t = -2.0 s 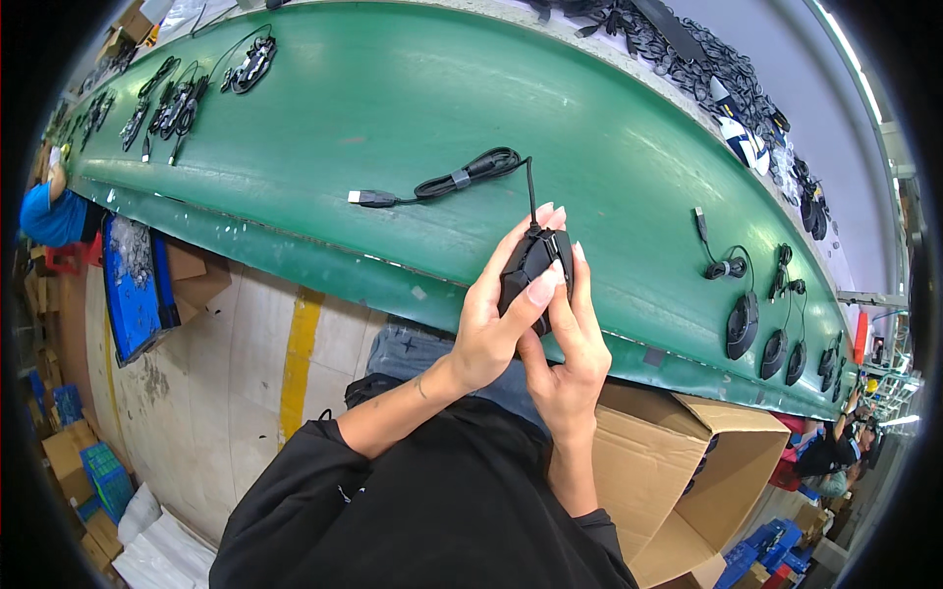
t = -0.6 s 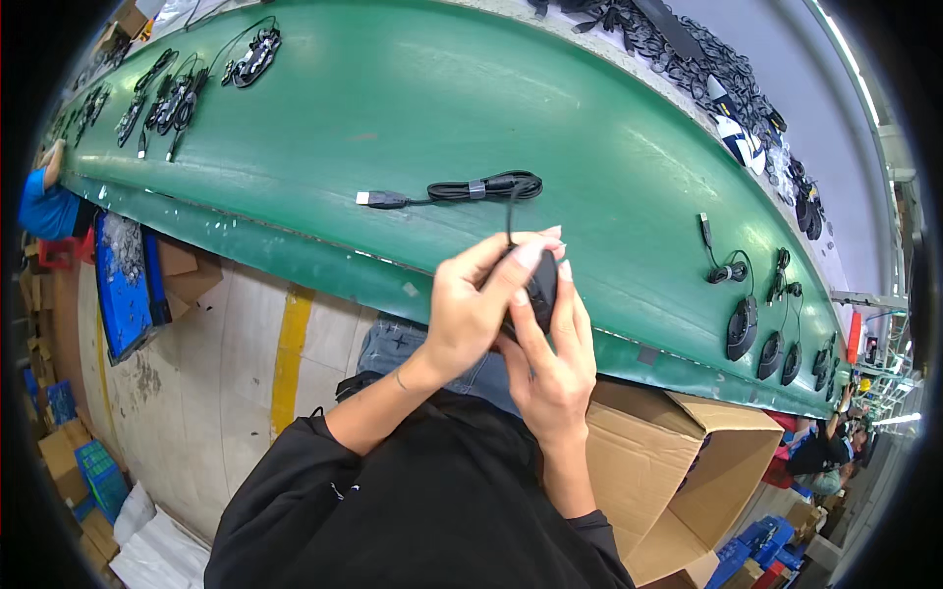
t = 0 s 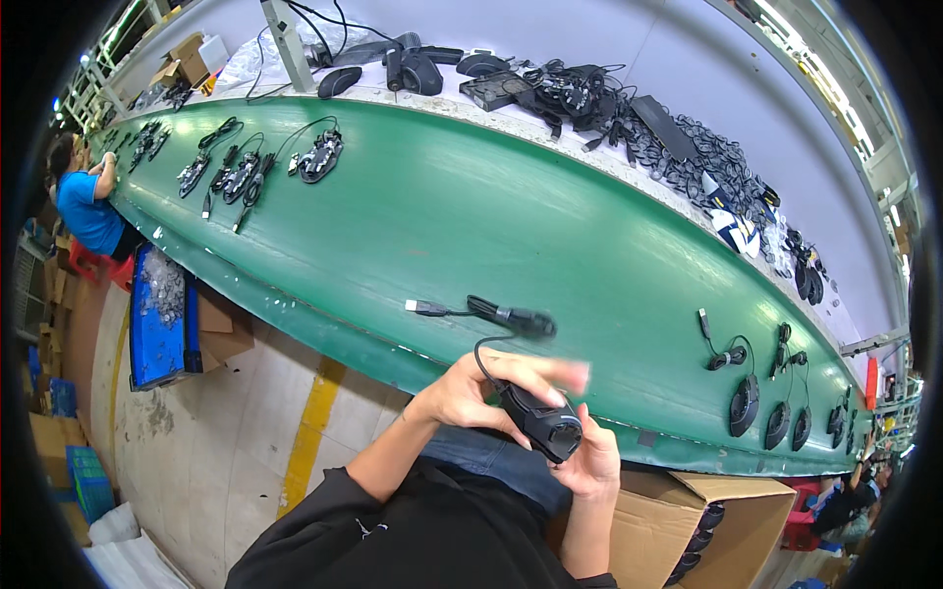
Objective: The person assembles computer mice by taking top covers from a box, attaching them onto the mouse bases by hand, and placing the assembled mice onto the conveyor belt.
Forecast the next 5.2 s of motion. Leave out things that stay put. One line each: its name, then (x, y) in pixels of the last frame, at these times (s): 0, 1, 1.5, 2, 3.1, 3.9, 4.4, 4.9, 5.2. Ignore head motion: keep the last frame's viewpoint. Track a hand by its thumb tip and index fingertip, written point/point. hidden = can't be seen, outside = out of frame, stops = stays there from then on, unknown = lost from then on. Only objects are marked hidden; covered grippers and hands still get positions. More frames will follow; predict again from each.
black wired mouse: (541, 418) (545, 372) (558, 381) (548, 390) (711, 402) stops
wired mouse base with circuit board: (320, 155) (320, 155) (320, 155) (320, 155) (506, 292) (532, 304) (535, 336) (530, 337) (532, 345)
left hand: (528, 433)/(558, 375) (507, 353)/(501, 319) (502, 341)/(531, 312) (540, 383)/(547, 359) (493, 302)/(497, 280) (521, 317)/(528, 313) (528, 299)/(533, 320) (533, 289)/(555, 282) (537, 309)/(541, 269)
right hand: (594, 400)/(557, 401) (549, 397)/(578, 364) (556, 413)/(585, 369) (543, 424)/(577, 379) (503, 349)/(517, 292) (545, 326)/(545, 295) (554, 321)/(560, 300) (549, 335)/(562, 312) (564, 322)/(574, 314)

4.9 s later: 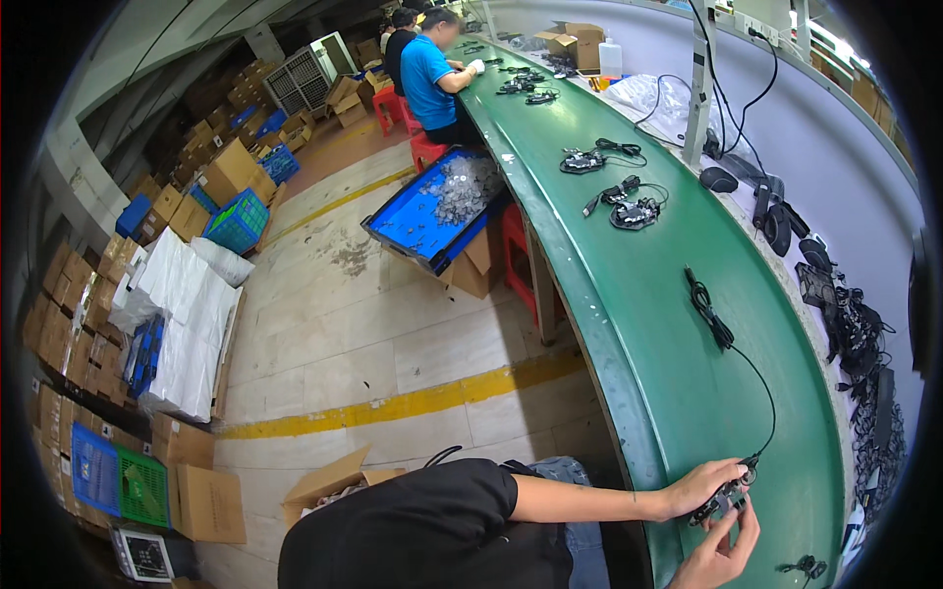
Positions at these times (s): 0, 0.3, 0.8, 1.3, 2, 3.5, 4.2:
wired mouse base with circuit board: (722, 498) (717, 504) (737, 497) (752, 504) (753, 505) (750, 529) (709, 525)
left hand: (744, 468)/(752, 475) (736, 484)/(755, 459) (704, 524)/(739, 469) (706, 523)/(740, 474) (707, 517)/(741, 468) (710, 518)/(746, 475) (696, 519)/(741, 467)
right hand: (729, 507)/(745, 499) (739, 507)/(743, 507) (699, 534)/(717, 521) (690, 540)/(712, 530) (690, 529)/(714, 522) (702, 517)/(713, 521) outside

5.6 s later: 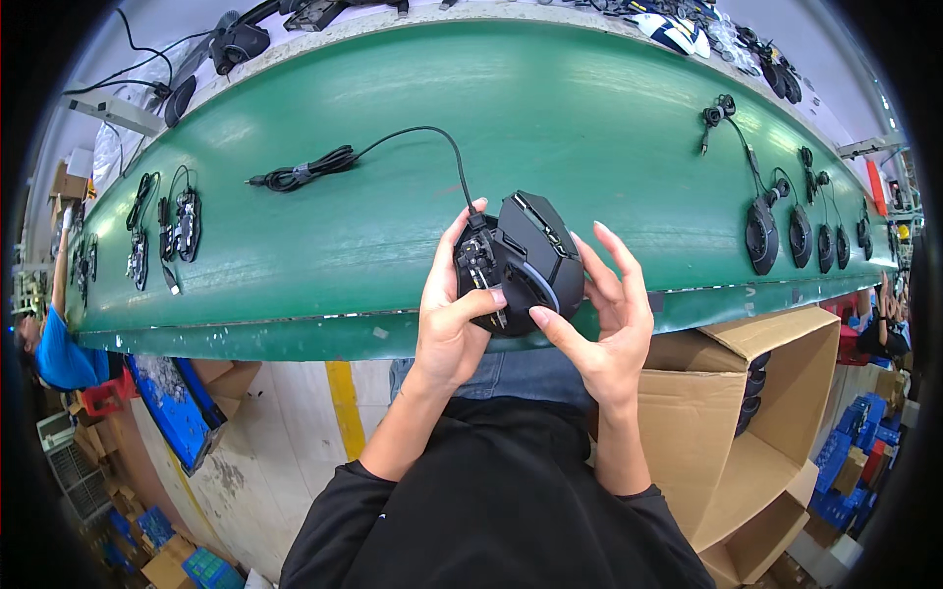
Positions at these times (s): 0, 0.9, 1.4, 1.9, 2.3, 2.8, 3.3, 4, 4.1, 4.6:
wired mouse base with circuit board: (488, 277) (482, 284) (470, 295) (467, 346) (469, 302) (482, 280) (532, 275) (715, 187) (728, 199) (734, 220)
black mouse top cover: (539, 258) (482, 277) (468, 290) (470, 333) (476, 292) (495, 268) (536, 263) (716, 182) (729, 194) (735, 214)
left hand: (504, 295)/(475, 204) (447, 268)/(467, 205) (454, 254)/(477, 225) (454, 363)/(441, 295) (462, 311)/(428, 263) (446, 252)/(427, 221) (501, 284)/(478, 212) (502, 244)/(501, 209) (506, 245)/(509, 216) (474, 312)/(492, 303)
right hand: (538, 311)/(600, 225) (489, 324)/(504, 260) (487, 336)/(502, 277) (552, 286)/(499, 294) (490, 325)/(498, 278) (507, 294)/(527, 241) (548, 289)/(564, 239) (682, 189)/(730, 179) (703, 192)/(747, 199) (652, 150)/(676, 121)

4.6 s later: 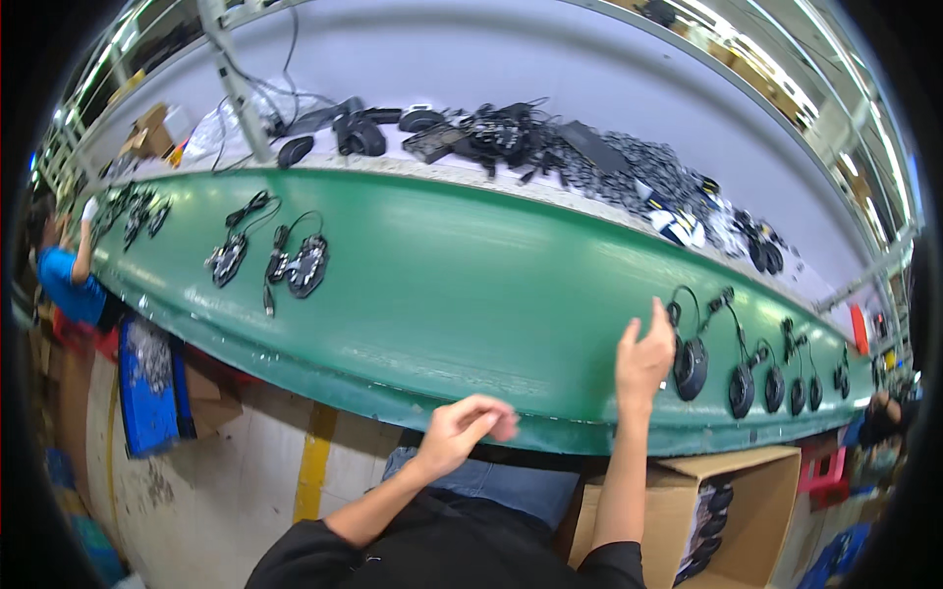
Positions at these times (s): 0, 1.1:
left hand: (486, 414)/(500, 411) (362, 400)/(366, 369)
right hand: (635, 321)/(656, 299) (412, 103)/(427, 99)

